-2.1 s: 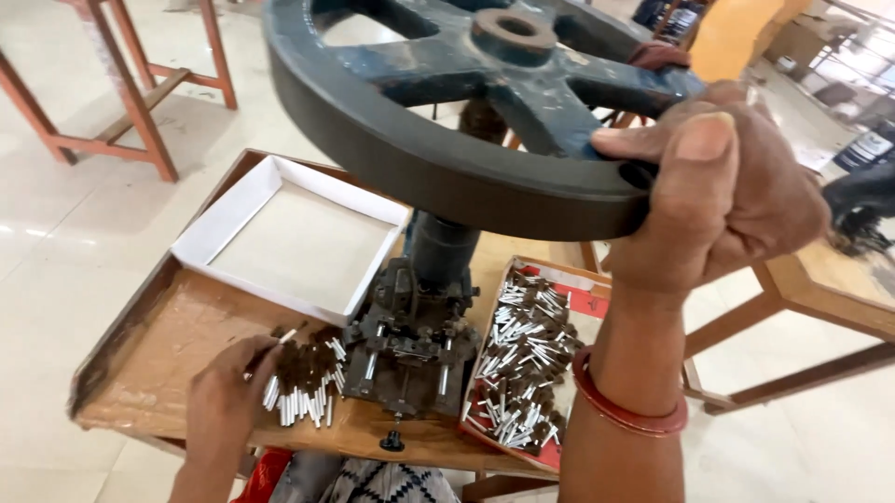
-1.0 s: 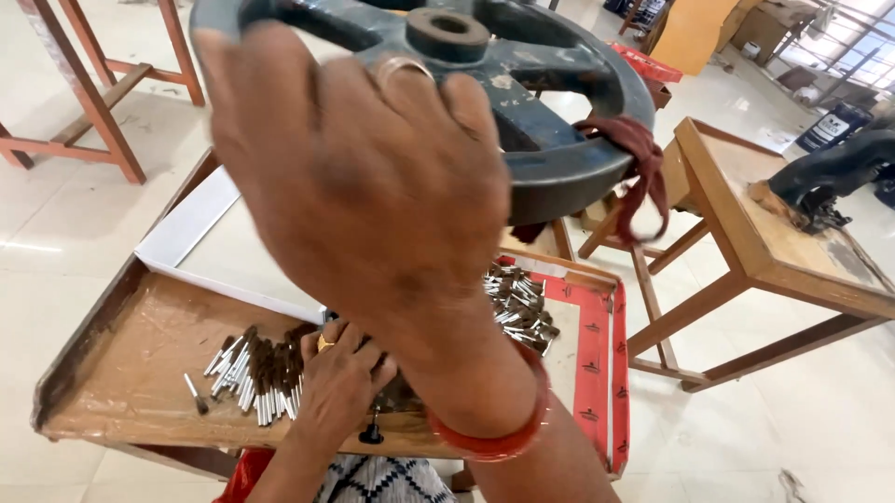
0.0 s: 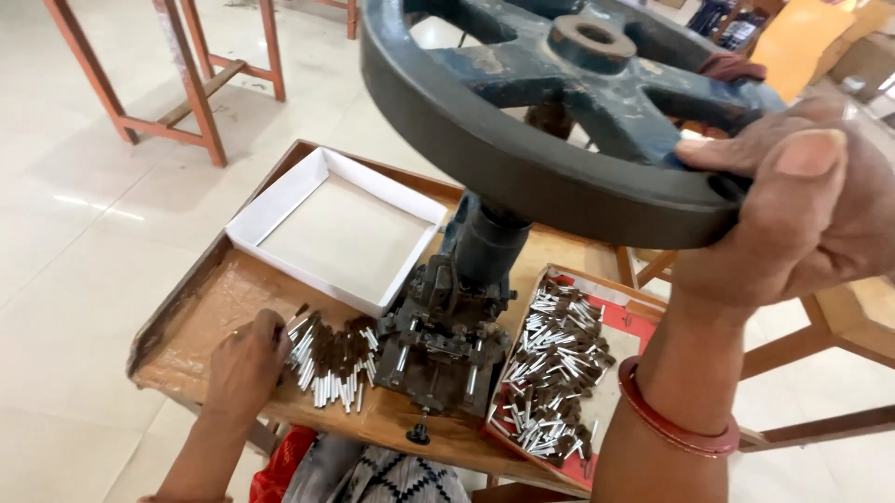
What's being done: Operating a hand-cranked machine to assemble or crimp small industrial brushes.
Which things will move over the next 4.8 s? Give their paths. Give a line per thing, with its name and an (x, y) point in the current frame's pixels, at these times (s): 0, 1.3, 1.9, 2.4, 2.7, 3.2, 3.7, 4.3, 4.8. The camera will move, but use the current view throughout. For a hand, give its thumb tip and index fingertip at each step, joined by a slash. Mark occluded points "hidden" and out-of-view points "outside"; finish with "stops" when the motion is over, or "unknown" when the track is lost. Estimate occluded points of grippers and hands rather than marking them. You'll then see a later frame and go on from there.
blue metal press flywheel: (585, 73) (607, 82) (586, 57) (578, 76) (609, 65) (615, 74) (619, 94) (591, 69) (604, 84)
small brush with metal ferrule: (276, 361) (276, 361) (317, 359) (350, 358) (458, 337) hidden hidden hidden hidden
left hand: (290, 336)/(281, 336) (460, 363)/(449, 342) (288, 358)/(301, 329) (350, 366)/(349, 354) (459, 349)/(447, 339) (464, 394)/(458, 342) (465, 366)/(456, 351) (478, 375)/(464, 376) (287, 341)/(284, 333)
right hand: (766, 144)/(690, 148) (541, 132)/(543, 177) (723, 133)/(648, 153) (733, 228)/(715, 165) (809, 161)/(726, 161) (825, 153)/(709, 168) (535, 103)/(543, 172) (798, 128)/(700, 155) (804, 158)/(731, 170)

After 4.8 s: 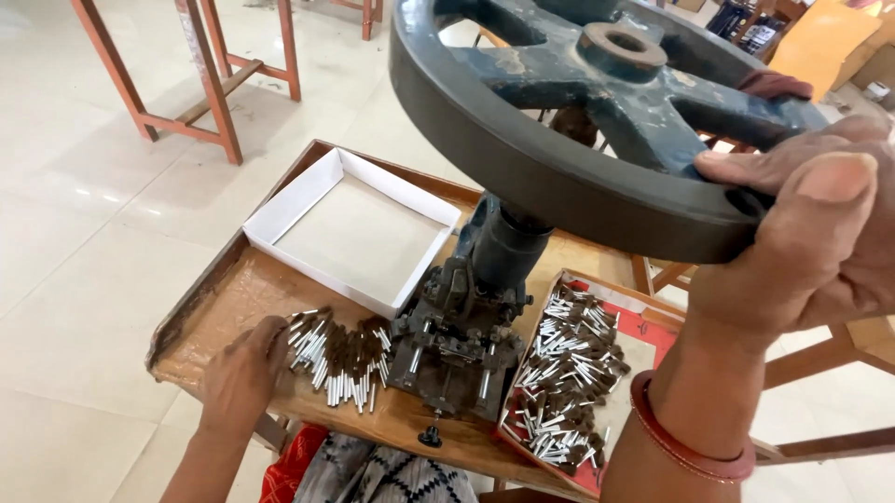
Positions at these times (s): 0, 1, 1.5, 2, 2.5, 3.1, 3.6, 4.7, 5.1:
blue metal press flywheel: (613, 78) (644, 72) (641, 70) (627, 64) (616, 65) (614, 65) (610, 67) (612, 78) (605, 62)
left hand: (285, 338)/(282, 328) (459, 353)/(444, 338) (463, 389)/(456, 338) (463, 379)/(458, 340) (472, 361)/(463, 340) (290, 326)/(287, 322) (441, 354)/(434, 348) (462, 365)/(457, 342) (493, 372)/(514, 361)
right hand: (822, 159)/(743, 170) (839, 148)/(723, 153) (848, 154)/(727, 163) (845, 136)/(730, 174) (790, 146)/(698, 168) (735, 223)/(738, 161) (849, 164)/(758, 160) (536, 101)/(539, 170) (868, 141)/(744, 162)

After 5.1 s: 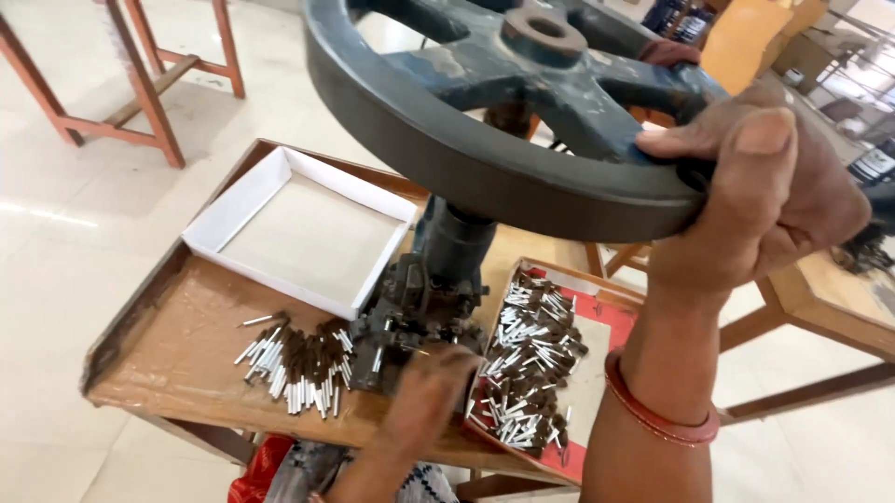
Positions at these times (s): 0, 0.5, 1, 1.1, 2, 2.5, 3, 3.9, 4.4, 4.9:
blue metal press flywheel: (536, 64) (549, 75) (567, 59) (568, 64) (578, 97) (516, 39) (558, 65) (538, 62) (537, 64) (534, 72)
small brush with metal ferrule: (263, 319) (309, 327) (350, 334) (411, 346) hidden hidden hidden hidden hidden hidden
small brush with metal ferrule: hidden hidden hidden hidden hidden hidden hidden (245, 353) (300, 352) hidden
left hand: (461, 372)/(481, 358) (250, 334)/(251, 330) (335, 347)/(332, 335) (384, 355)/(381, 343) (425, 378)/(420, 358) (463, 382)/(486, 367) (459, 366)/(459, 331) (275, 351)/(259, 348) (299, 360)/(293, 352) (430, 368)/(406, 336)
right hand: (763, 131)/(667, 154) (719, 149)/(650, 160) (766, 134)/(651, 148) (764, 138)/(653, 147) (504, 110)/(510, 174) (743, 96)/(657, 120) (755, 144)/(660, 152) (748, 120)/(656, 146) (750, 122)/(655, 140) (735, 134)/(645, 161)

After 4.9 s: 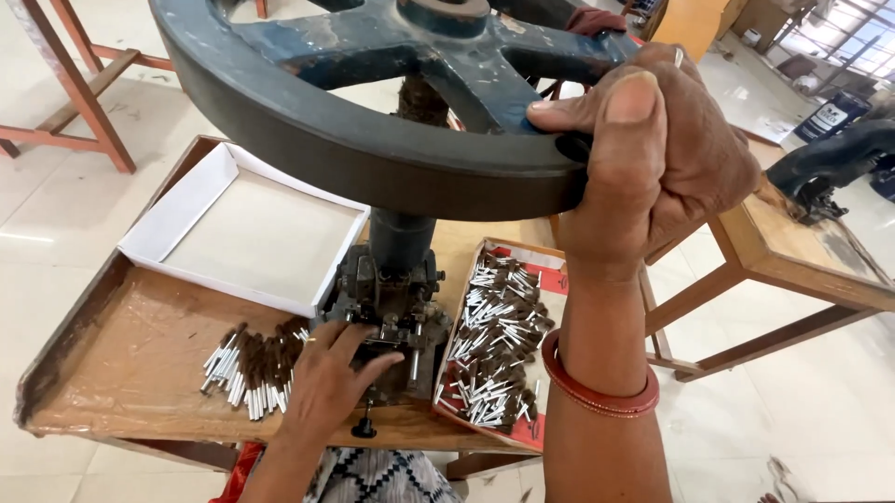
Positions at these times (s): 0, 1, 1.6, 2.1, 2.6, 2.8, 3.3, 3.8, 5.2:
left hand: (395, 359)/(369, 329) (392, 357)/(403, 345) (202, 364)/(191, 373) (379, 344)/(371, 340) (397, 386)/(382, 336) (396, 373)/(382, 340) (424, 370)/(450, 345) (205, 353)/(194, 349) (392, 361)/(381, 344)
right hand: (645, 91)/(567, 127) (654, 96)/(582, 139) (681, 116)/(606, 127) (691, 112)/(623, 107) (700, 108)/(625, 115) (519, 105)/(500, 169) (687, 80)/(601, 119) (683, 109)/(612, 128) (512, 134)/(491, 151)

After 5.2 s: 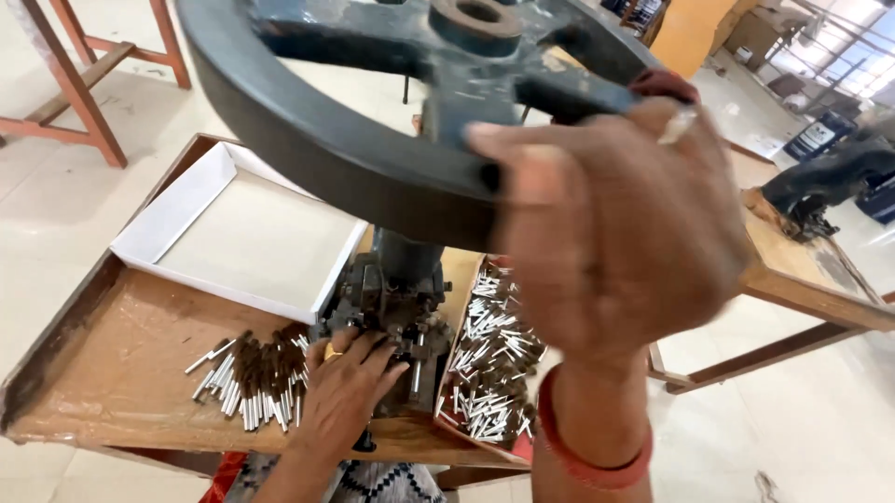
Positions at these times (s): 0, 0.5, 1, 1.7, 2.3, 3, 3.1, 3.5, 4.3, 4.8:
blue metal press flywheel: (466, 50) (485, 45) (468, 53) (463, 73) (494, 61) (476, 46) (480, 46) (478, 48) (448, 52) (497, 39)
left hand: (399, 368)/(387, 351) (265, 354)/(258, 351) (379, 356)/(370, 352) (399, 384)/(380, 365) (405, 375)/(397, 376) (372, 360)/(370, 353) (393, 352)/(384, 346) (400, 392)/(389, 339) (429, 379)/(451, 360) (226, 364)/(216, 363)
right hand: (558, 142)/(528, 159) (681, 102)/(658, 118) (744, 106)/(673, 103) (471, 108)/(471, 171) (727, 111)/(656, 134) (736, 122)/(668, 125) (750, 117)/(666, 127) (707, 143)/(666, 121) (717, 92)/(634, 136) (694, 110)/(629, 144)

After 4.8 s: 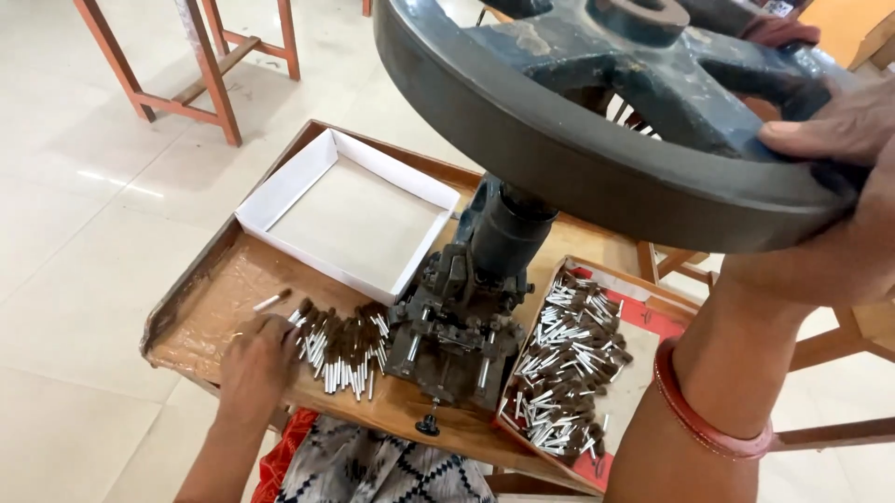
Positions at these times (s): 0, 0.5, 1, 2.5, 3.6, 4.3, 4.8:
blue metal press flywheel: (624, 47) (634, 61) (624, 58) (615, 55) (637, 59) (644, 68) (626, 61)
small brush with metal ferrule: hidden (286, 313) (443, 342) hidden hidden hidden hidden
left hand: (295, 335)/(287, 333) (280, 330)/(282, 314) (446, 346)/(436, 333) (337, 318)/(343, 308) (464, 369)/(438, 335) (452, 363)/(445, 351) (469, 373)/(458, 365)
right hand: (856, 140)/(758, 170) outside/(786, 181) outside/(814, 167) outside/(772, 157) outside/(771, 163) (512, 112)/(527, 168) outside/(830, 107)

